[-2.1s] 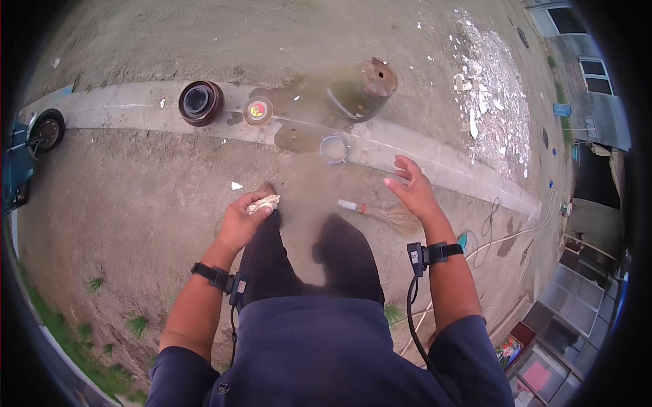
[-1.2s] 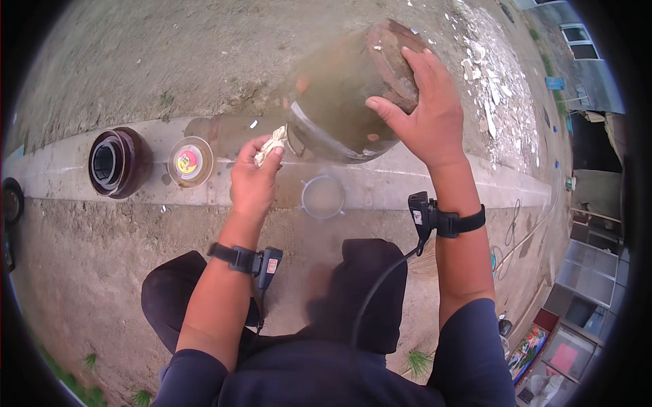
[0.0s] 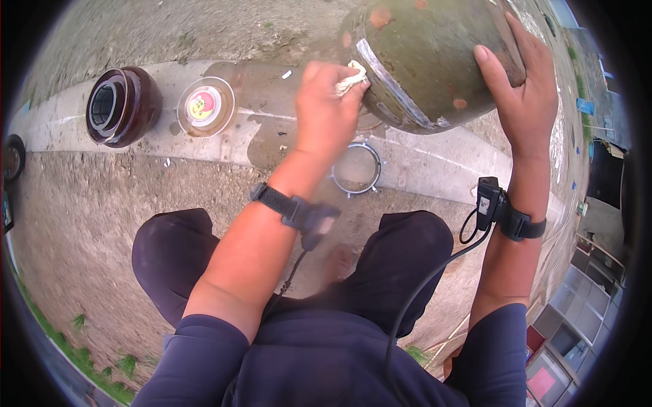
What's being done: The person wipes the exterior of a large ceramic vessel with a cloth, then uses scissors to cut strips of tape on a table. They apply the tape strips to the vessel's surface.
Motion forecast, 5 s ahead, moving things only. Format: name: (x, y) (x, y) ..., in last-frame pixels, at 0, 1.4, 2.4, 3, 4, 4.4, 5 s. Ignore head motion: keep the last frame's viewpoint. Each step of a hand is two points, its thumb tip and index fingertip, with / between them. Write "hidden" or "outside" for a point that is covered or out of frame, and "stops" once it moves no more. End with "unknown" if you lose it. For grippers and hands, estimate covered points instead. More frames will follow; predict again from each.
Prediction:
large olive-green ceramic vessel: (428, 59) (423, 61) hidden (425, 65) (426, 74) (426, 75) (429, 79)
crumpled white cloth: (352, 77) (341, 71) (346, 65) (370, 97) (359, 107) stops
left hand: (361, 84)/(351, 78) (348, 72)/(335, 63) (362, 77)/(348, 71) (379, 96)/(364, 89) (378, 106)/(362, 106) stops

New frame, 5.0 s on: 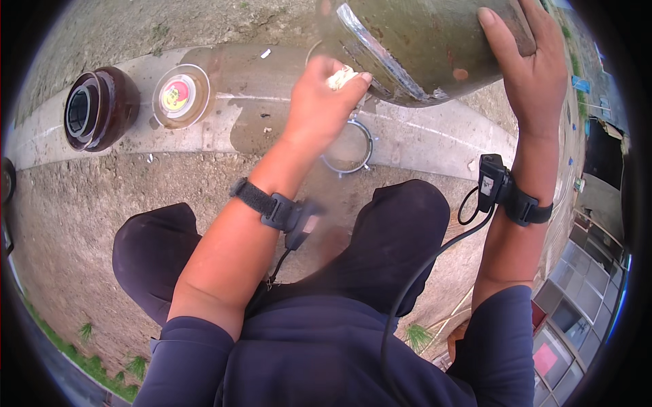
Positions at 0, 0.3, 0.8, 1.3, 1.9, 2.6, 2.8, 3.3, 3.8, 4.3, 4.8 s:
crumpled white cloth: (342, 78) (344, 82) (352, 88) (350, 89) (348, 85) (348, 91) (349, 90) (346, 88) (347, 87) stops
left hand: (364, 78)/(344, 78) (363, 77)/(343, 78) (371, 86)/(347, 84) (374, 89)/(346, 84) (369, 81)/(350, 88) (363, 81)/(351, 89) (362, 79)/(352, 87) (369, 87)/(349, 88) (372, 90)/(346, 88) (371, 92)/(345, 86) (377, 95)/(345, 84)

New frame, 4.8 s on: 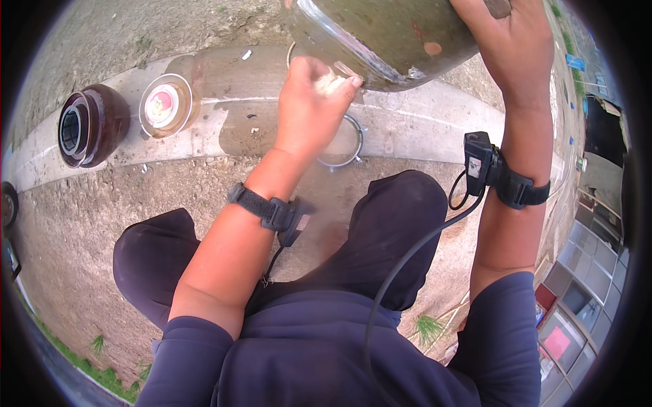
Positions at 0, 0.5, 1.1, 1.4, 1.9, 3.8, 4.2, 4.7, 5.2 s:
left hand: (355, 84)/(322, 76) (356, 85)/(321, 74) (360, 85)/(320, 76) (357, 88)/(317, 77) (358, 87)/(320, 77) (341, 79)/(318, 78) (350, 79)/(322, 81) (345, 76)/(320, 81) (335, 69)/(320, 80)

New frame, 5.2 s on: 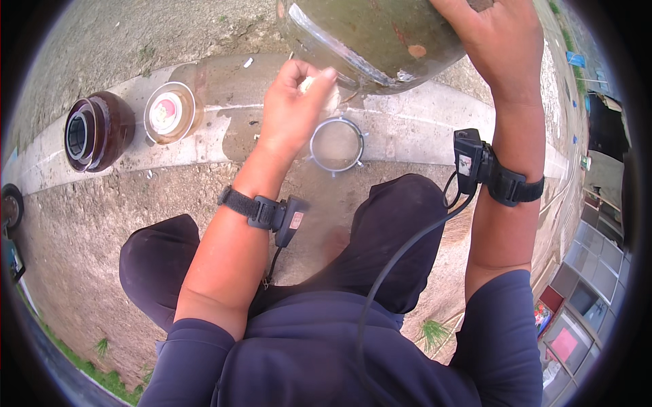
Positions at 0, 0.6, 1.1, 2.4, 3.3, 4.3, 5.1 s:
large olive-green ceramic vessel: (375, 39) (375, 40) (374, 37) (370, 21) (367, 20) (369, 18) (368, 15)
crumpled white cloth: (318, 90) (321, 92) (318, 86) (255, 47) (272, 72) (297, 48) (299, 52)
left hand: (333, 74)/(319, 85) (326, 71)/(320, 82) (344, 82)/(316, 83) (287, 46)/(275, 42) (280, 74)/(268, 60) (304, 44)/(289, 38) (304, 48)/(290, 45)

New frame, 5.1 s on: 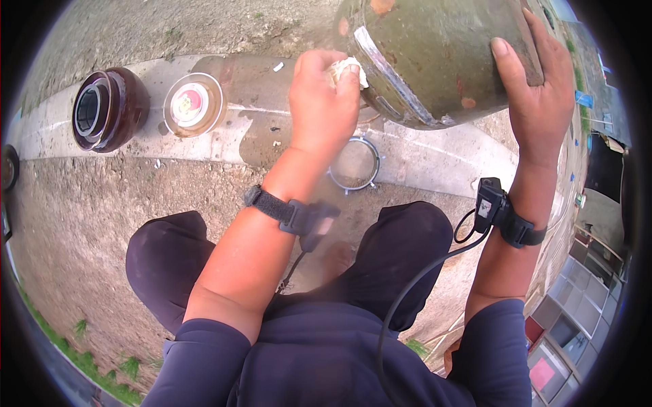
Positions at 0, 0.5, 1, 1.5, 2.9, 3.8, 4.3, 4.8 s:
large olive-green ceramic vessel: (430, 57) (431, 55) (431, 51) hidden (433, 52) (430, 39) stops
crumpled white cloth: (347, 72) (330, 74) (326, 74) (342, 88) (312, 149) (319, 150) (319, 150) hidden
left hand: (351, 68)/(337, 61) (336, 66)/(326, 60) (322, 67)/(318, 66) (337, 63)/(331, 72) (301, 121)/(299, 116) (287, 340)/(271, 329) outside (421, 404)/(419, 390)

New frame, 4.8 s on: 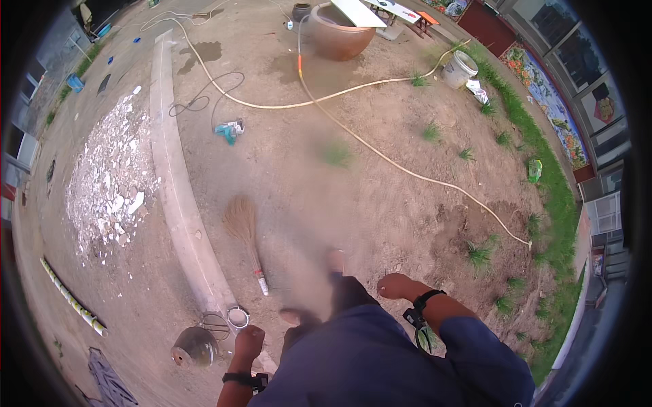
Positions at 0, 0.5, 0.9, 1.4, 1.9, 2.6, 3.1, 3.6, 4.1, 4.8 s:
left hand: (263, 332)/(260, 332) (280, 246)/(281, 250) (317, 162)/(315, 166) (368, 110)/(361, 114) (382, 79)/(374, 83) (393, 34)/(387, 37) (399, 23)/(394, 26) (403, 12)/(400, 15) (423, 17)/(422, 20) (429, 22)/(429, 25)
right hand: (381, 292)/(382, 292) (416, 225)/(411, 227) (435, 222)/(429, 223) (454, 172)/(454, 179) (458, 120)/(455, 125) (455, 74)/(456, 80) (446, 37)/(448, 42) (431, 17)/(432, 20) (429, 12)/(429, 14) (415, 10)/(413, 11)

